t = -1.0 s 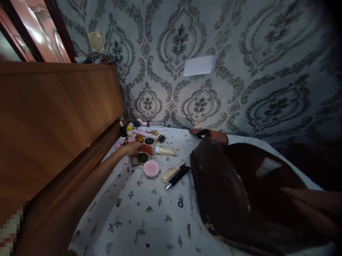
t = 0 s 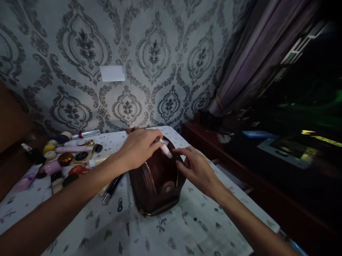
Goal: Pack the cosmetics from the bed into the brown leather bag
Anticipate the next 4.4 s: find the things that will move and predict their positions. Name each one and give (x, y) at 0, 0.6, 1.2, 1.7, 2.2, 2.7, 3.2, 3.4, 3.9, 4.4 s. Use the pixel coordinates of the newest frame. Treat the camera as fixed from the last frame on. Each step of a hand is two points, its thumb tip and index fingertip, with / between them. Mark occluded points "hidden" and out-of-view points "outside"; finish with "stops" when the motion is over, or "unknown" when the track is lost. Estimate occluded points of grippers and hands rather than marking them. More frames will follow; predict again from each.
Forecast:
cream tube with white cap: (99, 161) (99, 161) (99, 161) (99, 161) (99, 161) (99, 161) (105, 159) (102, 155) (162, 138) (169, 148)
brown leather bag: (157, 178) (160, 177) (159, 176) (155, 174) (147, 174) (147, 174) (147, 174) (147, 174) (157, 177) (158, 178)
left hand: (161, 142)/(159, 143) (167, 152)/(170, 150) (157, 141)/(164, 142) (90, 160)/(94, 159) (102, 183)/(101, 184) (103, 184)/(107, 182) (101, 161)/(102, 158) (104, 157)/(101, 157) (169, 142)/(159, 119) (171, 150)/(161, 134)
right hand: (179, 160)/(171, 152) (181, 160)/(175, 151) (180, 160)/(176, 153) (169, 151)/(168, 140) (165, 149)/(165, 142) unknown

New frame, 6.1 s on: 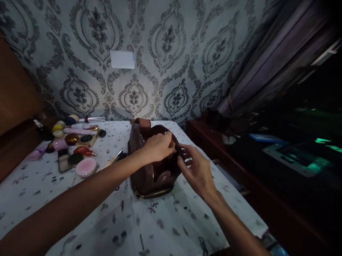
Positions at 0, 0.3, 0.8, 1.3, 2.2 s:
cream tube with white cap: (172, 144) (173, 145) (172, 135) (178, 143) (170, 148)
left hand: (174, 150)/(170, 141) (175, 152)/(172, 146) (166, 136)/(162, 121) (160, 165)/(165, 164) (159, 163)/(161, 164)
right hand: (180, 156)/(177, 147) (180, 156)/(177, 147) (185, 135)/(182, 127) (178, 139)/(179, 137) (175, 149)/(173, 144)

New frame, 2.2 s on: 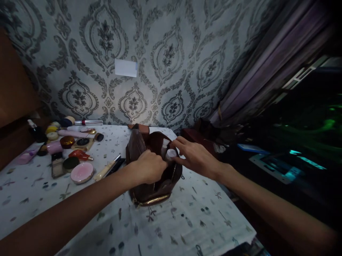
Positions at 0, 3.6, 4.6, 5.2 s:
slim beige tube with silver cap: (107, 168) (107, 168) (112, 162) (139, 163)
brown leather bag: (154, 171) (155, 163) stops
left hand: (159, 169)/(160, 170) (33, 154)/(27, 152) (105, 165)/(109, 161) (138, 167)/(135, 162)
right hand: (174, 155)/(173, 151) (100, 218)/(96, 228) (109, 195)/(104, 197) (152, 160)/(143, 153)

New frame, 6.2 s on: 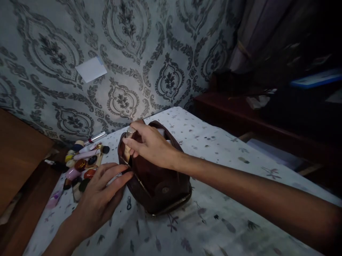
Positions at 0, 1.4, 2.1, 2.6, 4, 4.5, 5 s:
slim beige tube with silver cap: (129, 143) (129, 132) (124, 142) hidden hidden hidden hidden
left hand: (119, 182)/(132, 175) (118, 186)/(130, 177) (118, 188)/(130, 177) (117, 189)/(129, 178) (121, 151)/(122, 154) (120, 153)/(130, 143) (114, 150)/(119, 139)
right hand: (123, 139)/(131, 141) (126, 147)/(124, 145) (127, 148)/(125, 147) (126, 150)/(124, 148) (136, 167)/(134, 167) (132, 165)/(132, 160) (125, 150)/(123, 150)

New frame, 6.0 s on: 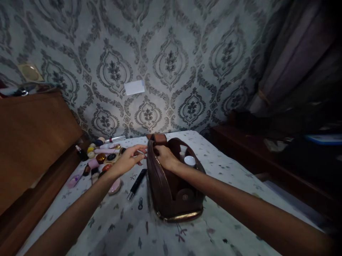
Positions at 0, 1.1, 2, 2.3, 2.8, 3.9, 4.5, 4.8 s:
black tube with silver cap: (137, 183) (164, 174) (152, 157) (152, 156) (154, 154) (153, 153) (158, 162) (157, 163)
brown leather bag: (175, 180) (165, 182) (181, 175) (180, 176) (178, 176) stops
left hand: (145, 153)/(147, 148) (148, 196)/(151, 187) (152, 177)/(163, 169) (151, 179)/(164, 168) (150, 181)/(162, 170) (150, 175)/(162, 168) (150, 177)/(162, 167) (149, 178)/(161, 167)
right hand: (153, 155)/(150, 153) (161, 160)/(160, 151) (158, 161)/(157, 158) (156, 162)/(154, 158) (156, 160)/(149, 153) (151, 155)/(151, 158) (161, 165)/(154, 164) (164, 169)/(153, 167)

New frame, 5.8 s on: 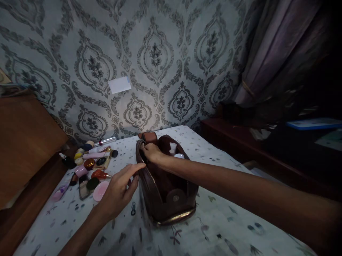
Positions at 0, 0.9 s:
right hand: (137, 148)/(141, 153) (141, 159)/(143, 152)

